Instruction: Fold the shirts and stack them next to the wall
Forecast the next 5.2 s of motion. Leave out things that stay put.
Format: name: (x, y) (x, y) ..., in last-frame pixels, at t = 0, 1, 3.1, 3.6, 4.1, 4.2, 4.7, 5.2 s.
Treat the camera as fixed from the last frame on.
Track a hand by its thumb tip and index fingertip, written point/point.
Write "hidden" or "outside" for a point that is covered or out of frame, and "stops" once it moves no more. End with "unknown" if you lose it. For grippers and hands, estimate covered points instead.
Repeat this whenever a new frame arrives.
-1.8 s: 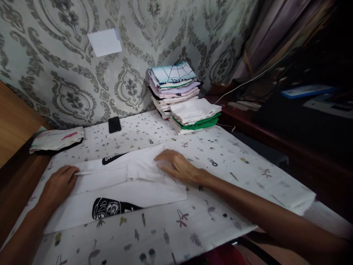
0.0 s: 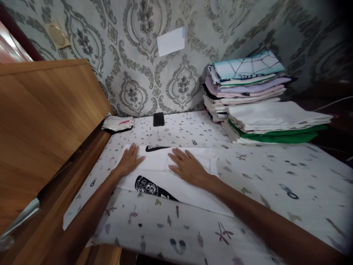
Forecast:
white T-shirt with black print: (168, 175) (168, 175) (172, 174) (179, 171) stops
left hand: (144, 156)/(139, 146) (139, 156)/(133, 147) (146, 146)/(145, 145) (152, 155)/(154, 150) (161, 162)/(161, 151) (162, 163)/(162, 152) (165, 162)/(166, 155) (163, 161)/(165, 156)
right hand: (170, 165)/(168, 155) (197, 162)/(199, 150) (151, 142)/(142, 150) (151, 151)/(149, 150) unknown

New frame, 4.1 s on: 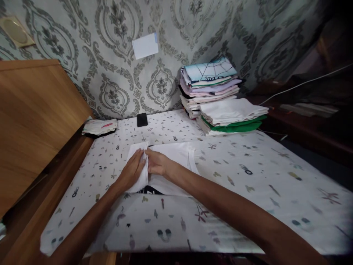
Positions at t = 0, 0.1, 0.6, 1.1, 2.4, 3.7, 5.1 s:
left hand: (145, 161)/(144, 151) (146, 161)/(146, 151) (149, 160)/(150, 154) (146, 160)/(149, 155) (138, 156)/(139, 148) (136, 145)/(136, 145) (152, 153)/(146, 151)

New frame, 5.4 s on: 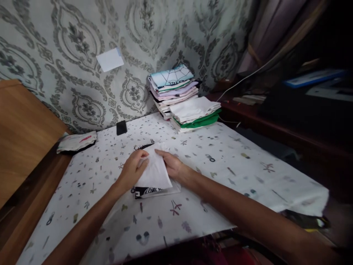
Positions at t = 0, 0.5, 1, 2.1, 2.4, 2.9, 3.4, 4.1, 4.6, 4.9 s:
white T-shirt with black print: (156, 173) (157, 167) (154, 170) (156, 170) (155, 170) (156, 171) (156, 173) (166, 156) (189, 122) (196, 100)
left hand: (149, 158)/(150, 156) (161, 175)/(158, 159) (164, 206)/(166, 183) (136, 146)/(132, 151) (138, 195)/(134, 195) (134, 199)/(136, 200) (146, 186)/(140, 184) (153, 158)/(146, 150) (174, 122)/(169, 118) (180, 101)/(177, 99)
right hand: (154, 148)/(146, 150) (160, 154)/(157, 147) (151, 150)/(146, 143) (143, 158)/(143, 148) (143, 158)/(144, 148) (144, 157)/(142, 149) (154, 150)/(154, 147) (185, 136)/(184, 136) (214, 109)/(211, 109) (219, 92)/(215, 91)

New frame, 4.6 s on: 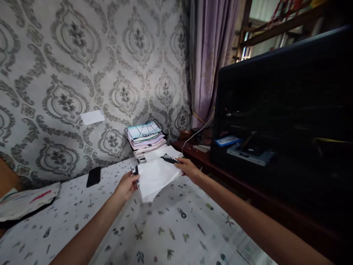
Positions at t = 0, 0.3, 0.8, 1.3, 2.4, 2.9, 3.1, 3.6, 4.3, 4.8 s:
white T-shirt with black print: (156, 175) (162, 153) (160, 157) stops
white T-shirt with colorful doodles: (29, 202) (29, 202) (29, 202) (29, 202) (63, 230) (87, 243) (90, 254) (119, 222) (128, 233) (131, 260)
left hand: (142, 175)/(139, 170) (149, 153)/(148, 151) (148, 157)/(146, 156) (78, 194)/(79, 190) (59, 231)/(62, 240) outside/(56, 264) outside (65, 184)/(73, 176) outside/(82, 261) (60, 223)/(53, 230)
right hand: (173, 164)/(172, 163) (177, 148)/(174, 146) (169, 150)/(169, 145) (154, 161)/(153, 155) (73, 247)/(71, 222) outside outside (138, 234)/(139, 230) (134, 228)/(133, 220) outside

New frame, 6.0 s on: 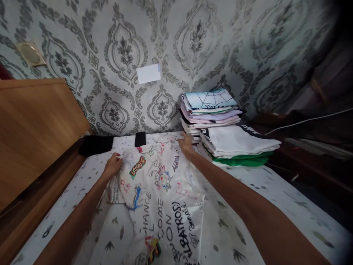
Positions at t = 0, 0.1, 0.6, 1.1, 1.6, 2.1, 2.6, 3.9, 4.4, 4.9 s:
white T-shirt with colorful doodles: (160, 195) (160, 196) (158, 200) (155, 220) (157, 223) (163, 204) (161, 199) (156, 207) (152, 215) (149, 213)
left hand: (123, 158)/(120, 156) (122, 162)/(120, 159) (113, 190)/(110, 182) (95, 214)/(98, 199) (107, 203)/(106, 201) (126, 152)/(124, 154) (122, 149)/(122, 149) (111, 200)/(109, 202) (101, 197)/(96, 202) (102, 206)/(99, 204)
right hand: (176, 136)/(177, 133) (177, 144)/(176, 139) outside outside outside (175, 143)/(176, 141) (178, 135)/(179, 134) (123, 153)/(120, 152) (104, 185)/(103, 184) outside

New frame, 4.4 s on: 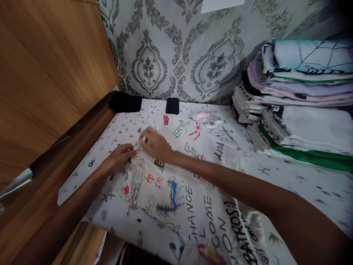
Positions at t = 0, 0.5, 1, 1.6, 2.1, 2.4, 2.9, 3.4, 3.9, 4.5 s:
white T-shirt with colorful doodles: (190, 180) (189, 178) (196, 187) (194, 187) (201, 194) (208, 202) (198, 196) (202, 191) (202, 191) (207, 203)
left hand: (138, 151)/(132, 154) (139, 159)/(134, 156) (148, 155)/(150, 146) (152, 157)/(152, 148) (138, 216)/(149, 215) (126, 212)/(137, 215) (241, 158)/(244, 160) (249, 148)/(253, 149) (253, 209)/(245, 179) outside
right hand: (141, 142)/(139, 140) (129, 199)/(126, 200) (134, 222)/(125, 217) (222, 263)/(208, 238) outside outside (266, 203)/(269, 202) (288, 213)/(291, 216) (290, 220)/(278, 203) outside

